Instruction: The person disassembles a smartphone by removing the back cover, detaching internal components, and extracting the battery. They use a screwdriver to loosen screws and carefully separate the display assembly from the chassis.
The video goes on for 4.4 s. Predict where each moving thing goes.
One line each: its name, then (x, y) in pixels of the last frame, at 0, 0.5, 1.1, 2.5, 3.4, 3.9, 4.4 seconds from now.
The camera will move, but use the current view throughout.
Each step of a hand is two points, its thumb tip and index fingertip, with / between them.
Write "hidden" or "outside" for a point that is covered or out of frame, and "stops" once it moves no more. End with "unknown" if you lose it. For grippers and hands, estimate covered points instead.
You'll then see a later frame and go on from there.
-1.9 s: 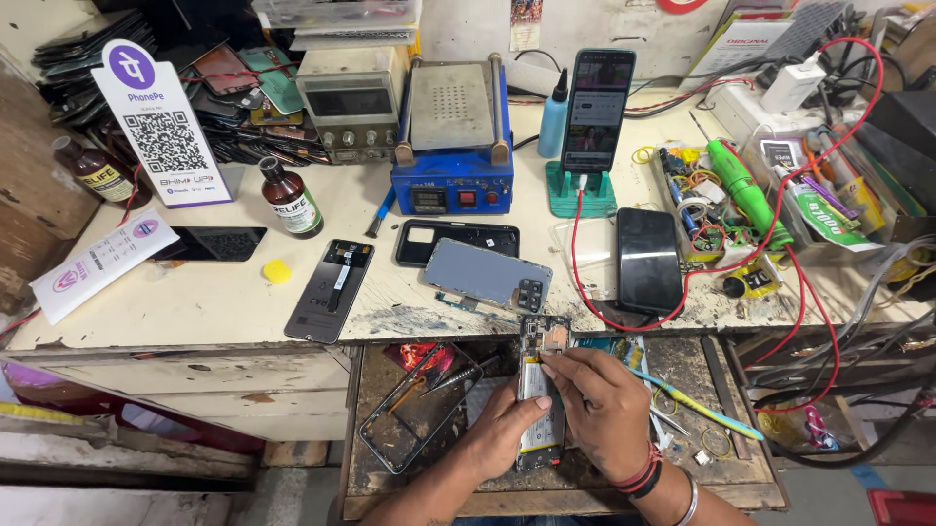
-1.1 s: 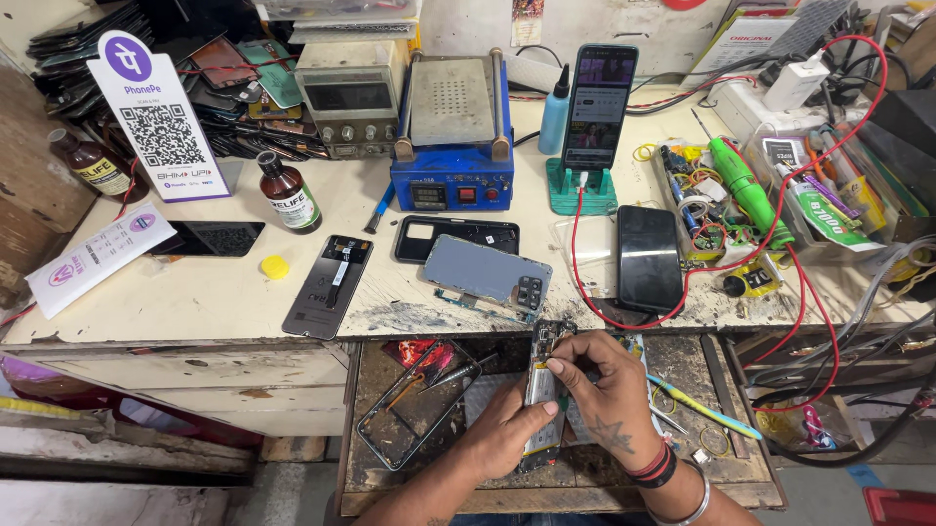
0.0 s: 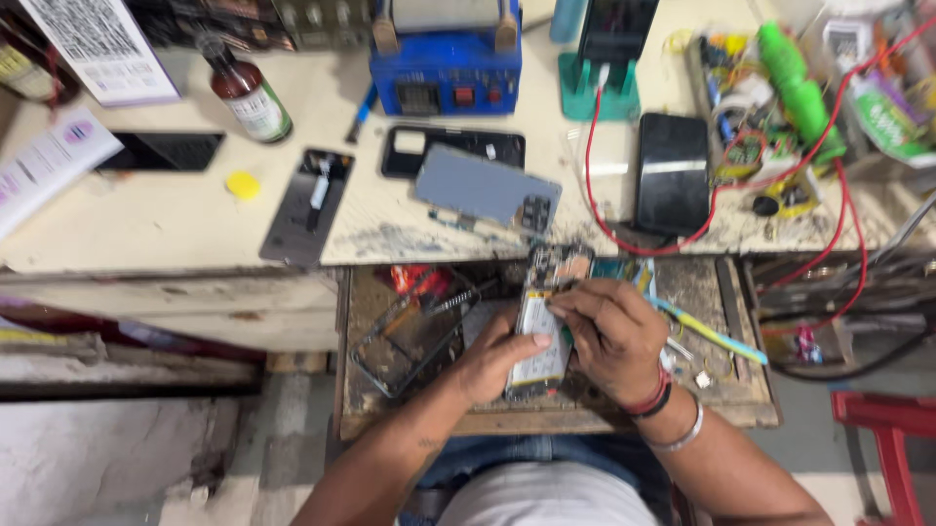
opened smartphone chassis: (547, 321) (551, 325) (550, 325) (541, 312) (530, 311) (526, 305) (512, 271)
silver phone battery with green pull tab: (540, 336) (541, 348) (540, 348) (529, 335) (526, 327) (520, 324) hidden
left hand: (541, 342)/(564, 320) (542, 354)/(564, 331) (542, 351)/(568, 331) (541, 343)/(554, 331) (527, 328)/(549, 295) (511, 313)/(539, 286) (546, 280)/(492, 215)
right hand: (565, 306)/(563, 300) (563, 316)/(564, 310) (564, 315)/(573, 313) (557, 329)/(541, 288) (553, 304)/(550, 274) (553, 306)/(549, 270) (532, 326)/(543, 273)

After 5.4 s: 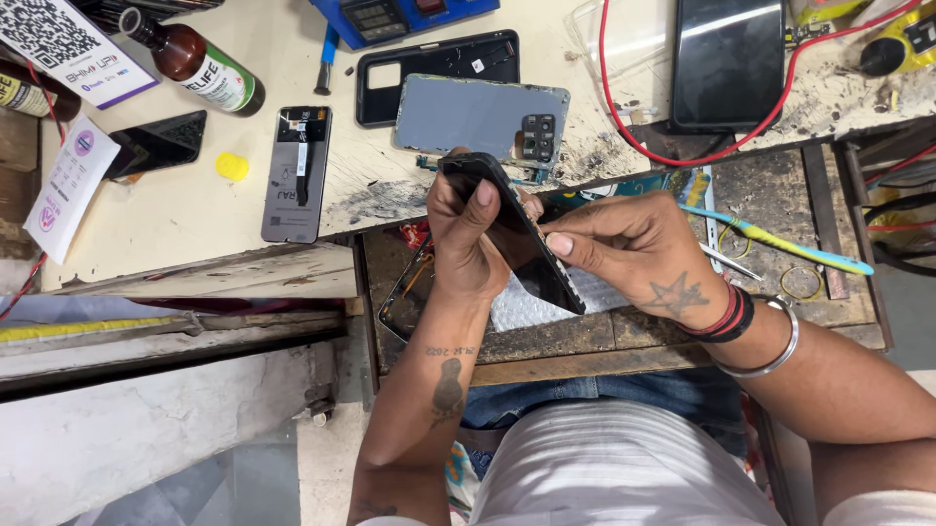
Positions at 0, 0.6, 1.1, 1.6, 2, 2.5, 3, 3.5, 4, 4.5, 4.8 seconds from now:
opened smartphone chassis: (515, 231) (515, 233) (514, 233) (513, 234) (512, 234) (510, 235) (510, 235) (510, 235) (510, 236) (510, 221) (522, 204)
left hand: (487, 185)/(485, 166) (493, 186)/(487, 164) (497, 185)/(488, 161) (494, 187)/(492, 176) (493, 185)/(488, 172) (493, 187)/(486, 174) (492, 188)/(487, 174) (493, 189)/(489, 176) (494, 189)/(492, 178) (490, 178)/(484, 170) (479, 175)/(489, 147)

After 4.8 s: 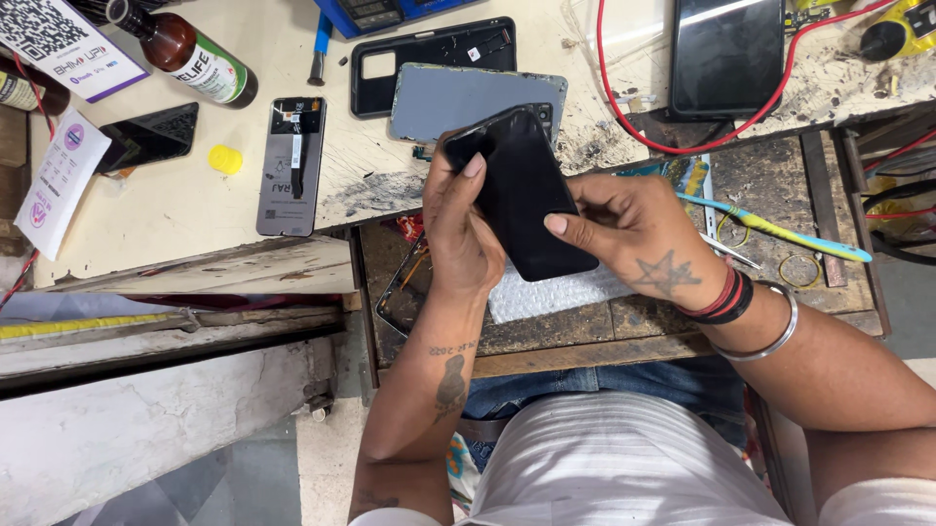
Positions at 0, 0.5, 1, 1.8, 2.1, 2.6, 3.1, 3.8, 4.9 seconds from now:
opened smartphone chassis: (521, 193) (545, 154) (527, 161) (540, 178) (549, 180) (536, 178) (521, 174) (508, 171) (525, 157)
left hand: (477, 163)/(487, 135) (551, 183)/(558, 177) (473, 162)/(529, 167) (476, 162)/(577, 131) (489, 172)/(584, 146) (476, 174)/(564, 126) (456, 167)/(548, 124) (442, 157)/(542, 115) (510, 200)/(550, 153)
right hand: (552, 226)/(547, 217) (578, 190)/(563, 171) (545, 256)/(535, 182) (548, 247)/(532, 198) (575, 199)/(571, 213) (543, 283)/(534, 184) (556, 233)/(563, 219) (564, 215)/(547, 228) (534, 270)/(554, 169)

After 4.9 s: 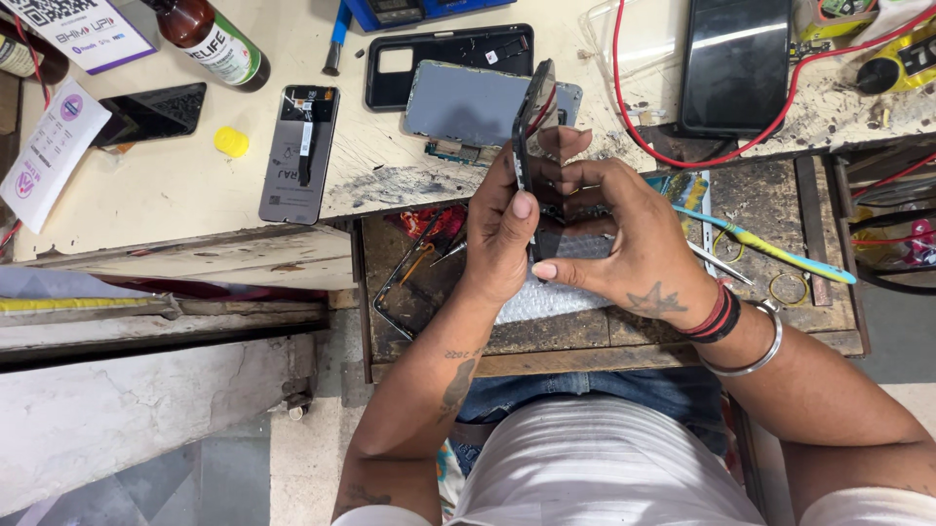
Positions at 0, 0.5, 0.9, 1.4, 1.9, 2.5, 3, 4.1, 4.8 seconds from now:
opened smartphone chassis: (538, 161) (537, 168) (543, 170) (549, 176) (512, 176) (530, 181) (573, 210) (613, 190) (570, 204)
silver phone battery with green pull tab: hidden hidden hidden hidden hidden (536, 203) (568, 237) hidden (566, 233)
left hand: (525, 201)/(561, 159) (530, 196)/(547, 133) (547, 195)/(543, 125) (548, 200)/(546, 126) (444, 167)/(542, 118) (516, 193)/(576, 160) (552, 213)/(607, 207) (628, 251)/(598, 144) (542, 204)/(614, 170)
right hand: (538, 272)/(564, 175) (542, 258)/(562, 170) (547, 251)/(569, 186) (564, 239)/(588, 202) (561, 230)/(561, 209) (573, 233)/(574, 195) (608, 178)/(617, 162) (630, 170)/(646, 164) (607, 178)/(637, 162)

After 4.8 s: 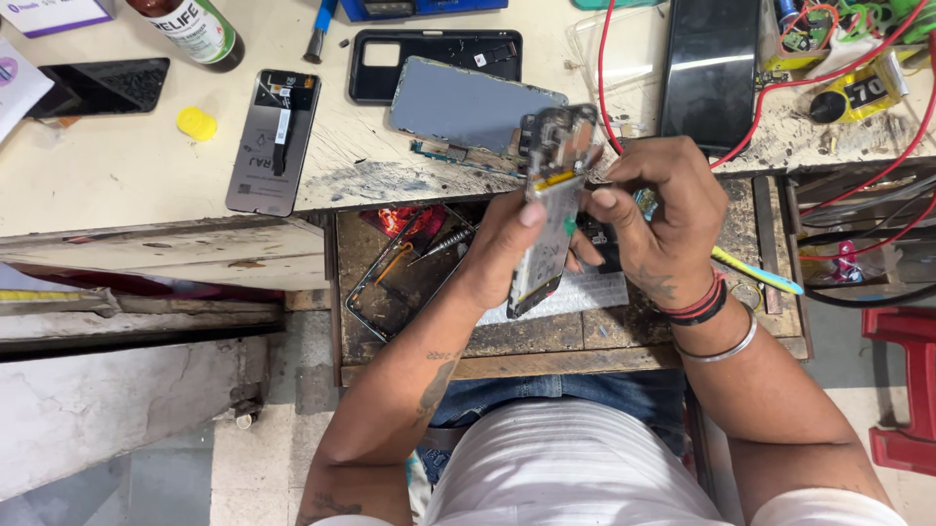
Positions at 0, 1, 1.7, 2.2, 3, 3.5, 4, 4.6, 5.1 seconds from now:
opened smartphone chassis: (553, 209) (532, 199) (530, 186) (526, 187) (501, 170) (453, 156) (469, 160) (572, 211) (576, 222)
silver phone battery with green pull tab: (548, 237) (547, 218) (540, 216) (538, 213) (546, 242) (589, 287) (567, 288) (579, 299) (579, 299)
left hand: (530, 206)/(594, 178) (534, 216)/(556, 149) (512, 199)/(550, 138) (496, 178)/(562, 136) (465, 178)/(521, 122) (373, 163)/(492, 89) (394, 156)/(515, 99) (538, 204)/(598, 165) (547, 202)/(599, 216)
right hand: (590, 185)/(618, 171) (556, 212)/(571, 203) (555, 215)/(578, 177) (578, 186)/(592, 190) (626, 249)/(639, 235) (603, 232)/(609, 220) (557, 257)/(564, 241) (586, 211)/(606, 194) (584, 200)/(599, 185)

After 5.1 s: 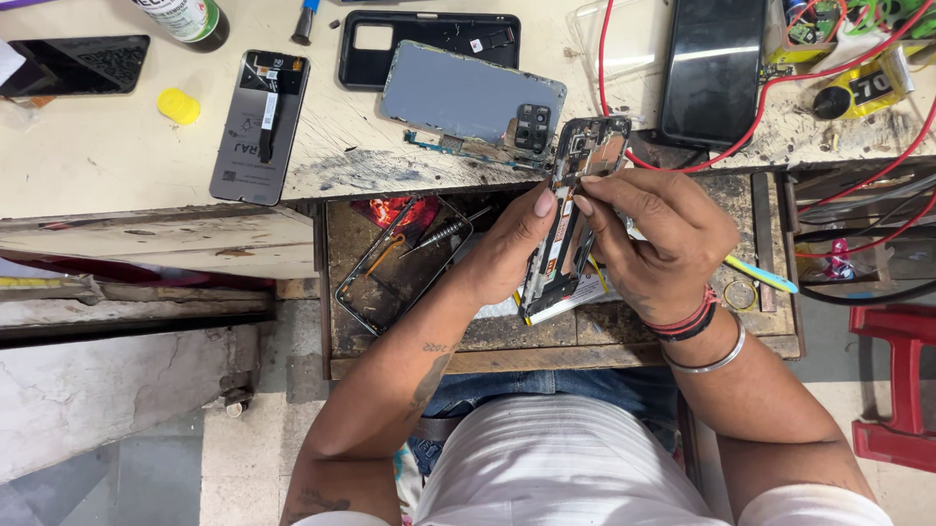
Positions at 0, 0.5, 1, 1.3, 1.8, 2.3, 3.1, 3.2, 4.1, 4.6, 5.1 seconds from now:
left hand: (542, 195)/(594, 210) (540, 194)/(591, 172) (554, 188)/(600, 183) (556, 196)/(600, 167) (533, 188)/(580, 230) (534, 184)/(587, 228) (551, 192)/(598, 186) (554, 192)/(601, 188) (542, 192)/(596, 211) (553, 200)/(593, 165) (545, 199)/(588, 159)
right hand: (580, 195)/(596, 179) (574, 201)/(584, 180) (578, 196)/(589, 182) (584, 189)/(606, 192) (578, 189)/(596, 182) (575, 199)/(586, 183) (574, 190)/(597, 190) (575, 191)/(600, 185) (574, 191)/(590, 181) (577, 190)/(595, 184) (571, 202)/(606, 199)

